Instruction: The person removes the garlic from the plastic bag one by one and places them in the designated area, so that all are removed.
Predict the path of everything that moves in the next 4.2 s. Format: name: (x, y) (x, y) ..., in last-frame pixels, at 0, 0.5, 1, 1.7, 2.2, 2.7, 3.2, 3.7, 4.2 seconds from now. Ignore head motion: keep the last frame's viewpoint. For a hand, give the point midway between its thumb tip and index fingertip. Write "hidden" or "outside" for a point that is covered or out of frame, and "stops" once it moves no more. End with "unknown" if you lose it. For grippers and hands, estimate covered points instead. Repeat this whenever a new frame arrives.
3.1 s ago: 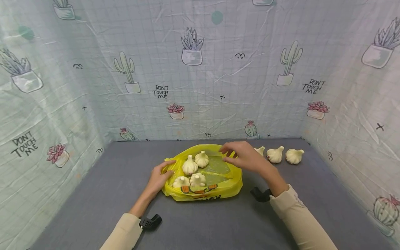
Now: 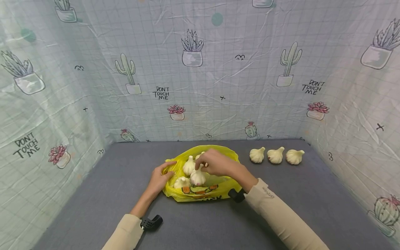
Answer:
white garlic bulb with purple streaks: (198, 178) (202, 172) (214, 168) (227, 164) (233, 163) (240, 159) (247, 157) (251, 157) (256, 156)
right hand: (197, 170) (203, 166) (216, 164) (231, 159) (237, 158) (244, 154) (252, 152) (256, 152) (260, 151)

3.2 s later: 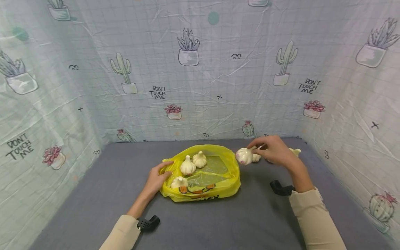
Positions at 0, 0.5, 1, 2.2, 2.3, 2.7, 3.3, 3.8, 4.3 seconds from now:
white garlic bulb with purple streaks: (244, 156) (248, 156) (252, 155) (258, 164) (258, 165) (258, 168) (261, 168) stops
right hand: (249, 151) (253, 151) (257, 150) (261, 158) (261, 159) (261, 162) stops

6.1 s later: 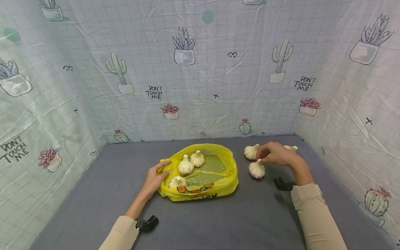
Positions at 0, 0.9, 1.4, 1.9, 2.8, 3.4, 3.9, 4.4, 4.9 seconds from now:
right hand: (257, 163) (258, 165) (258, 163) (258, 161) (254, 156) (246, 153) (236, 153) (227, 151) (210, 148)

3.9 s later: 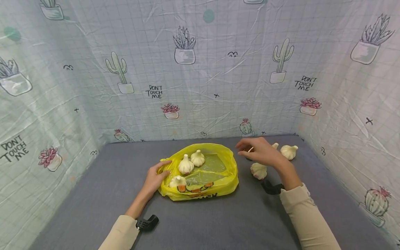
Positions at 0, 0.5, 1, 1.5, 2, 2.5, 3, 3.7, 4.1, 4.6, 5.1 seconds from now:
white garlic bulb: (197, 159) (197, 159) (197, 159) (197, 159) (197, 159) (197, 159) (199, 161) (199, 161) (200, 161) (201, 157) (207, 154)
right hand: (237, 153) (227, 151) (210, 148) (200, 149) (195, 149) (195, 152) (197, 155) (198, 155) (199, 153) (200, 150) (207, 147)

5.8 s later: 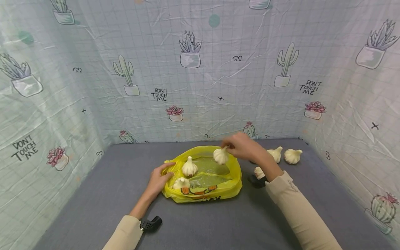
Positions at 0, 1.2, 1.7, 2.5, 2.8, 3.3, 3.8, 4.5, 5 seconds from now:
white garlic bulb: (221, 156) (241, 157) (248, 156) (255, 154) (257, 154) (263, 152) (268, 152) (273, 152) (278, 155)
right hand: (223, 149) (246, 152) (254, 151) (260, 149) (265, 147) (269, 146) (273, 145) (279, 146) (284, 148)

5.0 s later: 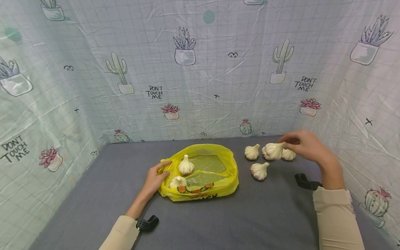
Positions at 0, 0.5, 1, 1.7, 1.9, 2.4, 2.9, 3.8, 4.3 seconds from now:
white garlic bulb: (274, 151) (277, 154) (280, 161) (278, 166) stops
right hand: (280, 145) (282, 148) (284, 154) (281, 159) (281, 160) (280, 160) (279, 161) stops

